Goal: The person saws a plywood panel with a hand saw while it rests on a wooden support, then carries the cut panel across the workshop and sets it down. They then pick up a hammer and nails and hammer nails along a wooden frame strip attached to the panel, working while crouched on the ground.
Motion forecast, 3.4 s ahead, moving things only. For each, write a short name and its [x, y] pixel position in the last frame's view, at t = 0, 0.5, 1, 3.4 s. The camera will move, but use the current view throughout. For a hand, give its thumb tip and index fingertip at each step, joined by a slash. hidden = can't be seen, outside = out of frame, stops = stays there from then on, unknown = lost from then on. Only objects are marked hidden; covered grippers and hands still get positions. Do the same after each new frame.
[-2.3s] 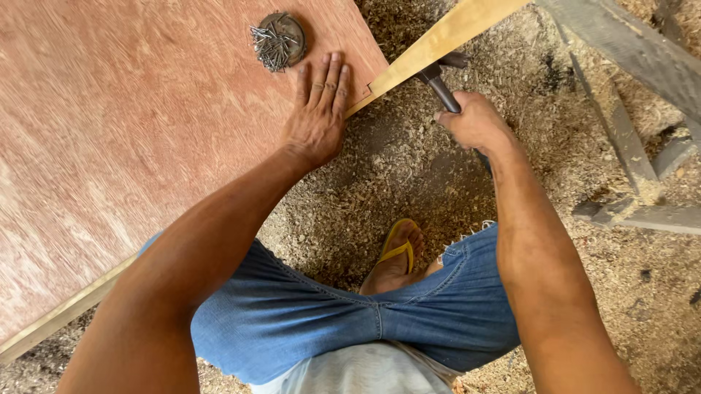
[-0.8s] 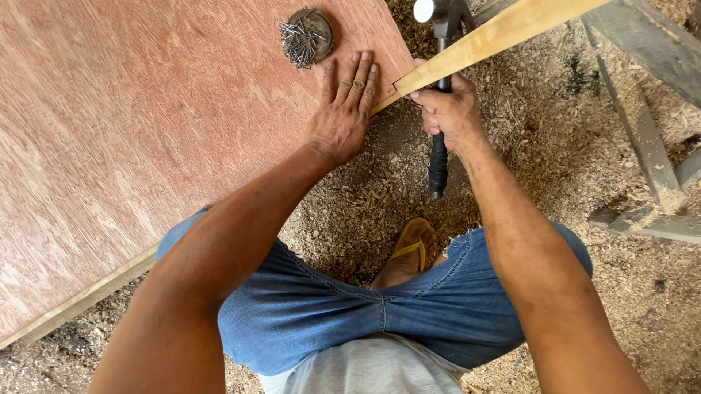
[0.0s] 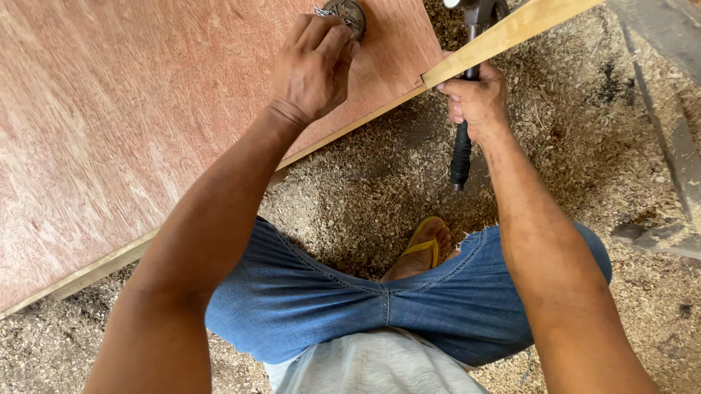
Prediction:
claw hammer with black grip: [470, 88] [466, 85] [475, 96] [463, 101]
left hand: [352, 57]/[349, 46] [271, 1]/outside [421, 9]/[414, 19] [424, 47]/[438, 2]
right hand: [445, 85]/[444, 64] [441, 84]/[443, 73] [453, 84]/[459, 72] [439, 99]/[447, 96]

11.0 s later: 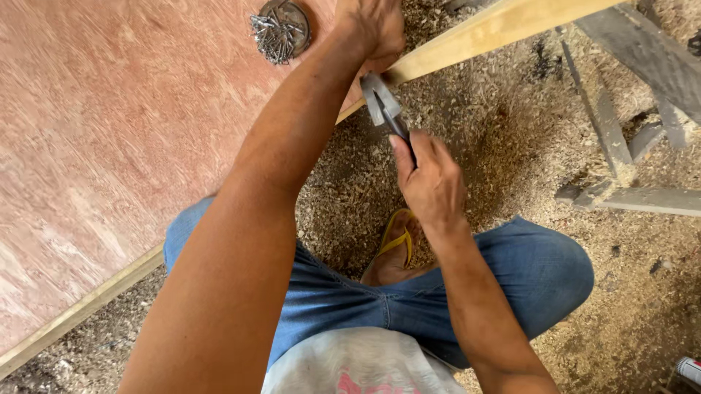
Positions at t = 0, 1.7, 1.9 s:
claw hammer with black grip: [405, 140] [409, 126] [406, 127]

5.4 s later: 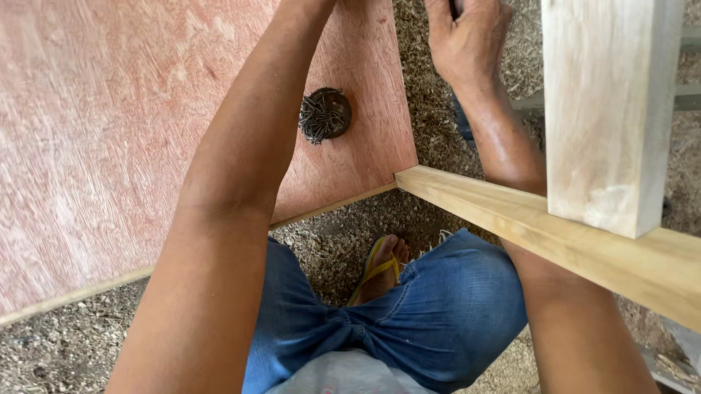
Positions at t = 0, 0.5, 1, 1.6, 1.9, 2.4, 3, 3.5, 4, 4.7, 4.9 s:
claw hammer with black grip: [458, 33] [411, 50] [352, 41] [372, 70] [376, 54] stops
right hand: outside/[443, 10] [381, 38]/[403, 45] [320, 53]/[351, 44] [362, 39]/[384, 56] [379, 38]/[393, 49] [441, 41]/[442, 67] [567, 235]/[552, 230] outside outside outside outside

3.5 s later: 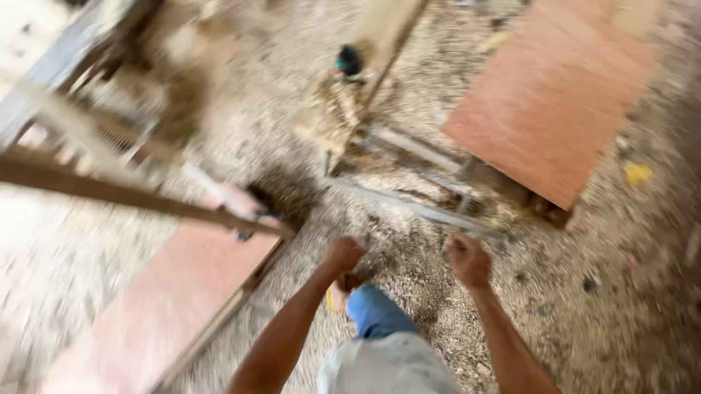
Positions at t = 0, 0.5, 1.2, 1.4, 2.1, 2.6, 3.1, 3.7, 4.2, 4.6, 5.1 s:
hand saw with wooden handle: hidden outside outside outside outside outside [551, 11] [438, 159] [343, 136] [268, 91] [189, 79]
left hand: [371, 249]/[360, 252] [473, 231]/[460, 234] [606, 116]/[587, 125] [631, 86]/[611, 96] [657, 3]/[645, 16] [624, 31]/[616, 43] [581, 106]/[566, 116] [478, 224]/[468, 227] [360, 173]/[356, 179] [258, 125]/[261, 137] [186, 80]/[198, 94]
right hand: [446, 242]/[445, 240] [476, 209]/[470, 201] [622, 99]/[615, 98] [655, 60]/[648, 50] outside outside [626, 29]/[627, 32] [501, 166]/[505, 165] [389, 144]/[389, 146] [272, 81]/[278, 72] [170, 64]/[183, 60]

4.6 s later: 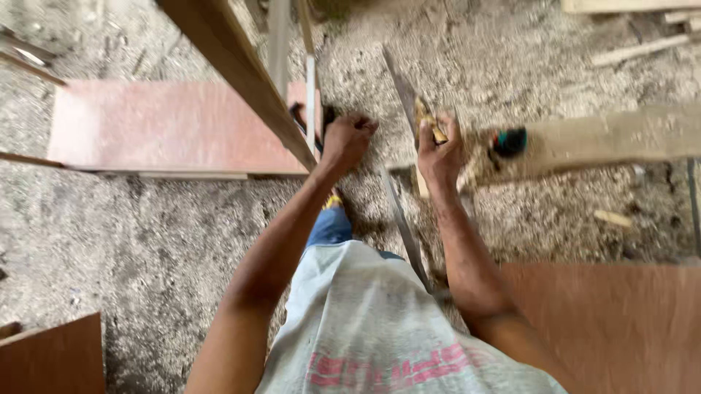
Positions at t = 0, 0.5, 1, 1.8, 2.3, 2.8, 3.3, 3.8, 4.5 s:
hand saw with wooden handle: [414, 104] [375, 9] outside outside outside outside [348, 19] [336, 43] [336, 54]
left hand: [379, 121]/[371, 126] [372, 20]/[367, 37] outside/[335, 11] outside outside outside [326, 37]/[333, 45] [301, 58]/[307, 70] [300, 76]/[303, 77]
right hand: [424, 116]/[437, 111] outside/[387, 1] outside outside outside outside [369, 12]/[358, 7] [350, 40]/[340, 33] [359, 53]/[350, 45]

